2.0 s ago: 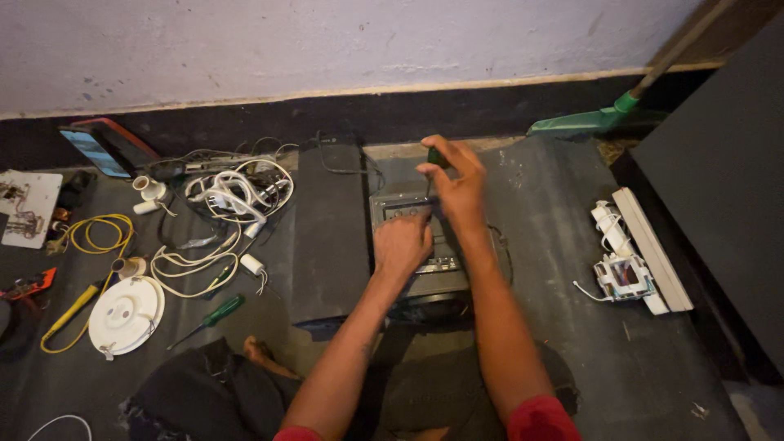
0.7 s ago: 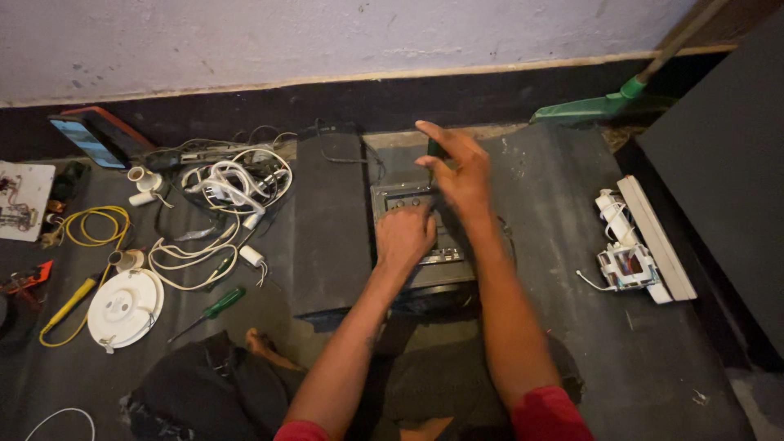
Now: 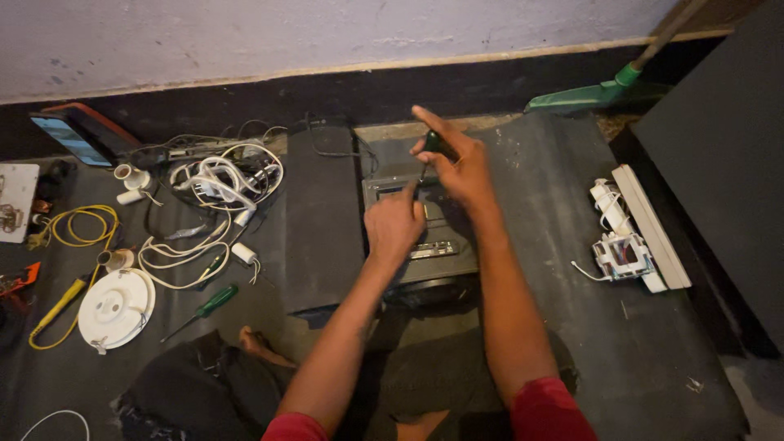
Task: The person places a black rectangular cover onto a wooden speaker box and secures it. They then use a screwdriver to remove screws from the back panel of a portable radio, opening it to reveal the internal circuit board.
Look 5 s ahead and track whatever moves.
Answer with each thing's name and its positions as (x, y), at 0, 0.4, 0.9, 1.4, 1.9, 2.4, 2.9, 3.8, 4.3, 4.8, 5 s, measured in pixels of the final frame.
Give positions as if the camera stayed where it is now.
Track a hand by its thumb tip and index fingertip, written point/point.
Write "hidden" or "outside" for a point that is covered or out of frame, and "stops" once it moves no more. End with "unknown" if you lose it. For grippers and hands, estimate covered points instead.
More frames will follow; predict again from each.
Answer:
green-handled screwdriver: (430, 149) (431, 146) (423, 138) (426, 138) (428, 139) (429, 144) (434, 145) (435, 148) (432, 148) (444, 139) (432, 146)
left hand: (416, 203)/(414, 183) (416, 205)/(414, 181) (419, 204)/(413, 179) (420, 206)/(415, 180) (416, 204)/(412, 179) (414, 204)/(413, 180) (421, 191)/(416, 179) (423, 187)/(417, 182) (424, 186)/(418, 181) (397, 168)/(397, 168) (346, 180)/(352, 180)
right hand: (419, 155)/(424, 106) (408, 151)/(423, 108) (408, 148)/(415, 108) (416, 143)/(423, 107) (426, 144)/(437, 98) (426, 147)/(429, 107) (419, 152)/(435, 113) (428, 152)/(437, 107) (423, 158)/(427, 114) (436, 141)/(463, 102) (424, 144)/(448, 106)

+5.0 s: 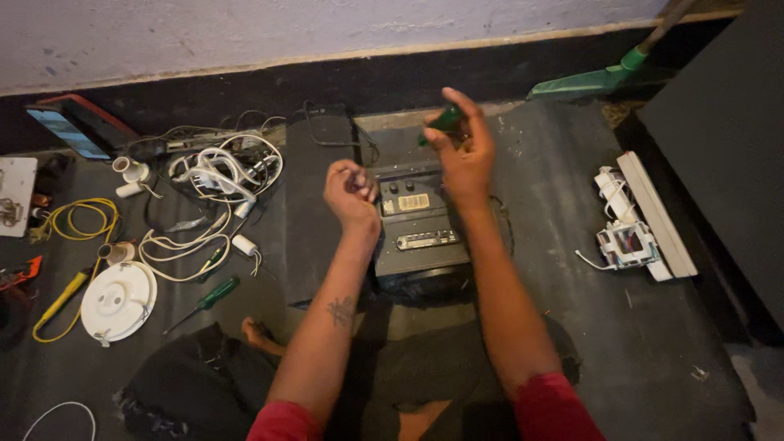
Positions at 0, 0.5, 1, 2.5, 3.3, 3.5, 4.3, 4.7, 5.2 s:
green-handled screwdriver: (432, 131) (404, 142) (395, 141) (390, 143) (358, 141) (353, 137) (362, 132) stops
left hand: (346, 168)/(352, 168) (370, 179)/(370, 171) stops
right hand: (425, 130)/(448, 90) (396, 147)/(407, 105) (387, 148)/(400, 102) (379, 154)/(389, 108) (360, 147)/(338, 114) (351, 145)/(333, 104) (356, 135)/(339, 101) (350, 140)/(345, 103) (361, 133)/(347, 105)

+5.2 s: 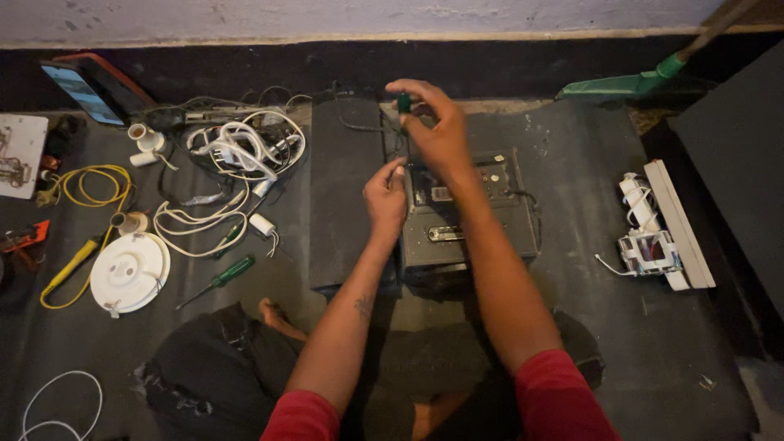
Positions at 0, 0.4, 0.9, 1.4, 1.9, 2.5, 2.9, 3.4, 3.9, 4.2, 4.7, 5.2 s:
green-handled screwdriver: (403, 114) (410, 111) (414, 118) (410, 115) (411, 115) (474, 113) (567, 158) (548, 156) (496, 184) stops
left hand: (400, 170)/(401, 160) (402, 166)/(404, 156) (404, 167)/(407, 157) (402, 168)/(404, 159) (406, 168)/(406, 157) (380, 153)/(384, 154) (426, 151)/(434, 159) (461, 169)/(457, 166) (454, 180)/(443, 178) (453, 155)/(447, 151) (445, 177)/(440, 170) (447, 180)/(443, 176)
right hand: (401, 119)/(391, 89) (406, 115)/(398, 92) (401, 120)/(396, 94) (408, 122)/(396, 82) (397, 123)/(400, 87) (479, 109)/(498, 77) (576, 138)/(598, 112) (526, 155)/(547, 133) (476, 182)/(481, 163) stops

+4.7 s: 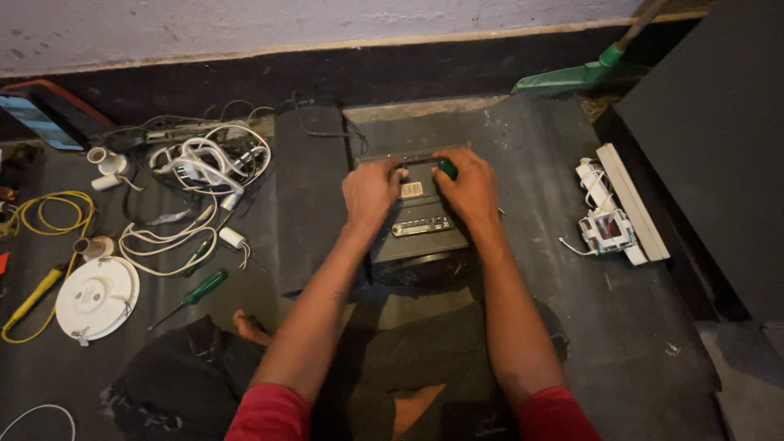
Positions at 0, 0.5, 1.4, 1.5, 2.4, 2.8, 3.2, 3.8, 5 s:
green-handled screwdriver: (453, 174) (452, 176) (452, 175) (453, 177) (451, 183) (442, 201) (438, 205) (444, 202) (499, 147)
left hand: (404, 171)/(400, 165) (407, 175)/(403, 171) (403, 178)/(402, 176) (405, 173)/(403, 176) (404, 179)/(403, 171) (398, 172)/(398, 164) (391, 168)/(389, 158) (389, 182)/(370, 191) (382, 177)/(368, 182)
right hand: (435, 170)/(438, 154) (434, 171)/(438, 155) (436, 172)/(439, 158) (437, 174)/(440, 161) (427, 189)/(436, 172) (423, 216)/(417, 197) (422, 212)/(418, 199) (433, 209)/(428, 196) (488, 145)/(484, 142)

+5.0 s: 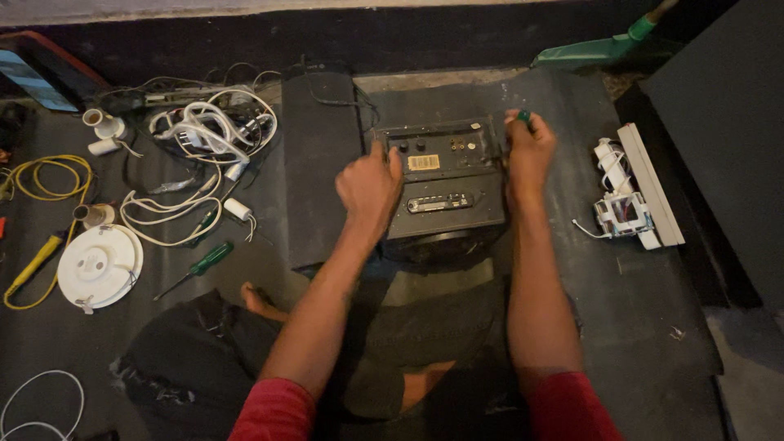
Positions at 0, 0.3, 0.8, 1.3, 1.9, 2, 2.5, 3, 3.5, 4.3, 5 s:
green-handled screwdriver: (522, 121) (545, 105) (534, 84) (525, 96) (524, 94) (524, 89) (527, 90) (539, 89) (529, 95) (522, 85) (509, 90)
left hand: (395, 150)/(379, 155) (430, 141)/(418, 134) (485, 154)/(471, 126) (479, 153)/(474, 127) (466, 164)/(481, 131) (470, 163)/(484, 129) (470, 157)/(474, 128) stops
right hand: (510, 118)/(505, 116) (546, 89)/(536, 74) (548, 68)/(544, 39) (544, 77)/(538, 50) (514, 81)/(531, 46) (509, 83)/(535, 43) (515, 89)/(538, 38) (525, 87)/(559, 42) (524, 89)/(553, 49) (509, 82)/(520, 45) (498, 96)/(517, 43)

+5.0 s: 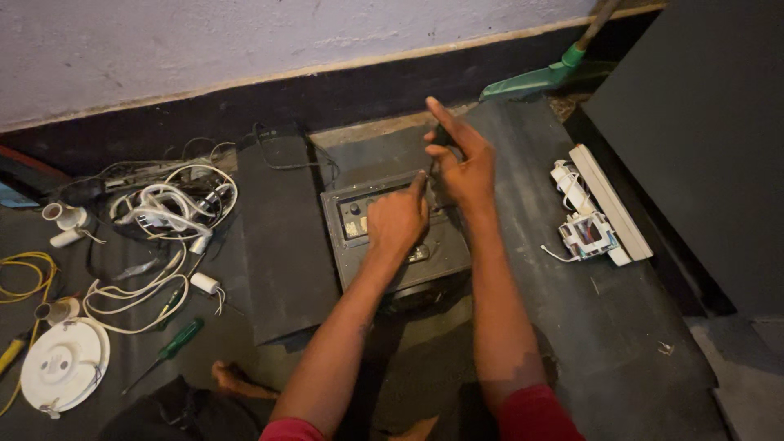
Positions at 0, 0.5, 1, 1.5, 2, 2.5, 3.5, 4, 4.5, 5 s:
green-handled screwdriver: (439, 143) (444, 141) (447, 138) (447, 141) (446, 142) (444, 135) (454, 137) (455, 141) (416, 178) (428, 186)
left hand: (423, 201)/(422, 172) (420, 201)/(421, 172) (421, 201)/(421, 174) (421, 201)/(422, 174) (423, 203)/(421, 173) (422, 203)/(422, 174) (422, 179)/(421, 164) (403, 157)/(406, 164) (380, 187)/(378, 183) (403, 203)/(395, 198)
right hand: (430, 150)/(435, 102) (434, 142)/(444, 97) (443, 143)/(450, 107) (436, 136)/(450, 100) (443, 140)/(453, 95) (435, 139)/(449, 101) (454, 134)/(471, 102) (454, 131)/(478, 99) (403, 189)/(407, 169) (412, 196)/(419, 183)

